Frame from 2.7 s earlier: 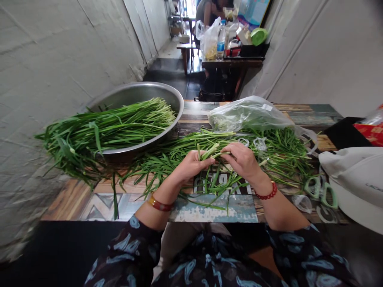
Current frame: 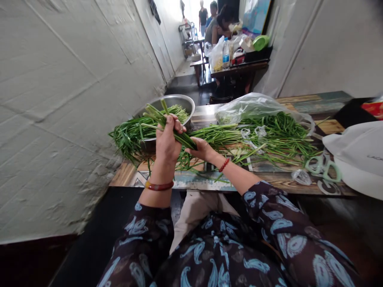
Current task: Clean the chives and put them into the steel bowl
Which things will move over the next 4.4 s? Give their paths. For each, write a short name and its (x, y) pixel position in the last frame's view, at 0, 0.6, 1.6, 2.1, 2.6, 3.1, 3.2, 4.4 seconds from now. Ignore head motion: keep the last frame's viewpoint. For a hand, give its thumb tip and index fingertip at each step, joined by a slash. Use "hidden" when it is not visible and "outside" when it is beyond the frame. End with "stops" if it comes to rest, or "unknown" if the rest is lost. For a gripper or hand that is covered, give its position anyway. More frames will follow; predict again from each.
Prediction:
bunch of green chives: (178, 135) (137, 125) (195, 144) (175, 131) (140, 139) (151, 172) (164, 176) (186, 199)
left hand: (171, 111)/(176, 121) (87, 82)/(104, 94) (198, 130)/(200, 122) (157, 102)/(160, 114) (89, 103)/(102, 120) (151, 137)/(149, 146) (167, 146)/(166, 153) (196, 185)/(198, 191)

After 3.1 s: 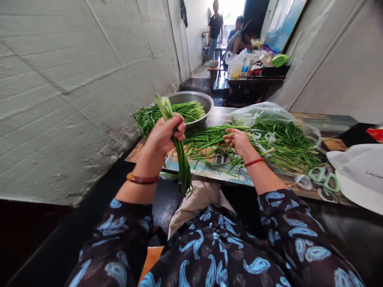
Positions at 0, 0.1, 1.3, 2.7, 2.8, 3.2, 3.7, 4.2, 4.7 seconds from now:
bunch of green chives: (178, 145) (187, 152) (202, 175) (193, 171) (189, 166) (167, 132) (161, 104) (170, 109) hidden
left hand: (185, 116)/(181, 123) (195, 126)/(192, 133) (214, 164)/(213, 171) (211, 165)/(206, 170) (208, 159)/(203, 165) (182, 130)/(179, 132) (176, 98)/(176, 98) (184, 105)/(179, 101) (214, 124)/(215, 123)
right hand: (228, 135)/(226, 132) (227, 134)/(224, 128) (206, 157)/(204, 159) (227, 145)/(220, 145) (207, 167)/(201, 159) (190, 188)/(185, 182) (188, 177)/(184, 177) (188, 175)/(184, 176) (193, 171)/(189, 172)

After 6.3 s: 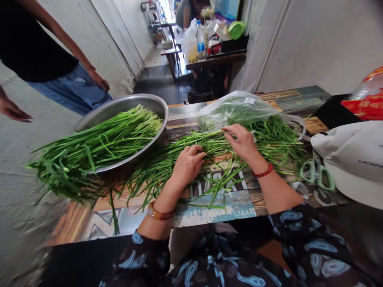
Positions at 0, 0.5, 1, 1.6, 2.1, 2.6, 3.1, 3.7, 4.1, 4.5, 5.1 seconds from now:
small bunch of green chives: hidden hidden (182, 152) (178, 151) (186, 155) (186, 159) (178, 154) (180, 155) (179, 154) (175, 154) (173, 153)
left hand: (202, 159)/(207, 154) (203, 160)/(206, 155) (193, 149)/(197, 148) (184, 147)/(187, 141) (202, 154)/(201, 157) (201, 153)/(202, 156) (189, 148)/(192, 150) (189, 149)/(190, 148) (189, 149)/(191, 149) (184, 147)/(186, 146) (183, 148)/(181, 143)
right hand: (224, 135)/(220, 132) (216, 139)/(213, 140) (221, 139)/(218, 140) (216, 140)/(215, 146) (218, 136)/(218, 141) (209, 148)/(209, 152) (218, 137)/(216, 141) (205, 179)/(202, 181) (216, 140)/(210, 135) (212, 148)/(209, 144) (210, 151)/(206, 142)

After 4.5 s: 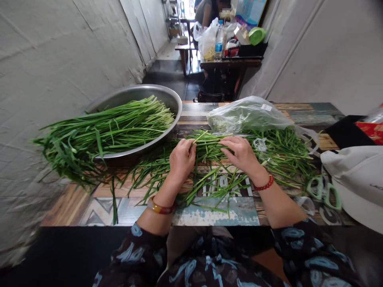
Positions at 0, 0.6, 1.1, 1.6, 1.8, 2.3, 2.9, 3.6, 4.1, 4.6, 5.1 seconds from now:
small bunch of green chives: (184, 150) (181, 149) (185, 152) (180, 148) (188, 152) (194, 158) (190, 155) (192, 154) (197, 158) stops
left hand: (194, 144)/(196, 143) (191, 145)/(190, 140) (198, 148)/(197, 147) (193, 142)/(194, 145) (201, 148)/(201, 151) (210, 154)/(211, 156) (204, 151)/(203, 154) (205, 152)/(204, 155) (211, 156)/(209, 158) (211, 155)/(210, 160) (212, 154)/(211, 154)
right hand: (222, 149)/(218, 145) (219, 151)/(216, 143) (218, 154)/(215, 151) (221, 149)/(216, 146) (232, 140)/(227, 141) (220, 152)/(220, 151) (233, 154)/(229, 157) (235, 148)/(235, 153) (220, 154)/(220, 153) (223, 146)/(221, 149) (218, 154)/(218, 156)

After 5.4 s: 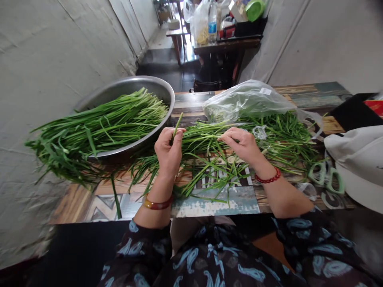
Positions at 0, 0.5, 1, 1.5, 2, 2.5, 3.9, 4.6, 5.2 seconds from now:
small bunch of green chives: (172, 144) (190, 151) (194, 148) (192, 147) (192, 147) (189, 145) (190, 150) stops
left hand: (181, 131)/(186, 133) (207, 145)/(207, 148) (206, 145)/(205, 149) (204, 143)/(202, 149) (202, 142)/(201, 146) (199, 142)/(199, 146) (203, 143)/(203, 147) (207, 148)/(202, 154) (207, 146)/(203, 153)
right hand: (222, 137)/(219, 143) (219, 141)/(217, 149) (224, 136)/(224, 140) (233, 125)/(232, 131) (225, 135)/(223, 135) (230, 130)/(226, 135) (221, 138)/(220, 136) (215, 142)/(216, 142) (219, 141)/(217, 143)

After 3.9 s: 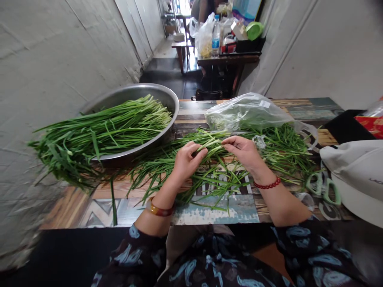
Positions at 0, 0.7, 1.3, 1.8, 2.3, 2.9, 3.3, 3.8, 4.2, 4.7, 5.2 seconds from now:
left hand: (205, 150)/(205, 154) (209, 154)/(203, 160) (209, 153)/(204, 159) (212, 154)/(202, 163) (210, 153)/(203, 160) (212, 155)/(207, 161) (205, 157)/(208, 158) (204, 155)/(208, 154) (205, 155)/(209, 159) (207, 156)/(211, 158) (206, 152)/(207, 156)
right hand: (223, 145)/(221, 144) (217, 150)/(217, 150) (220, 148)/(218, 150) (213, 153)/(212, 154) (233, 138)/(229, 141) (219, 146)/(218, 149) (222, 144)/(221, 149) (221, 148)/(221, 150) (218, 145)/(219, 149) (222, 139)/(222, 145) (230, 138)/(226, 141)

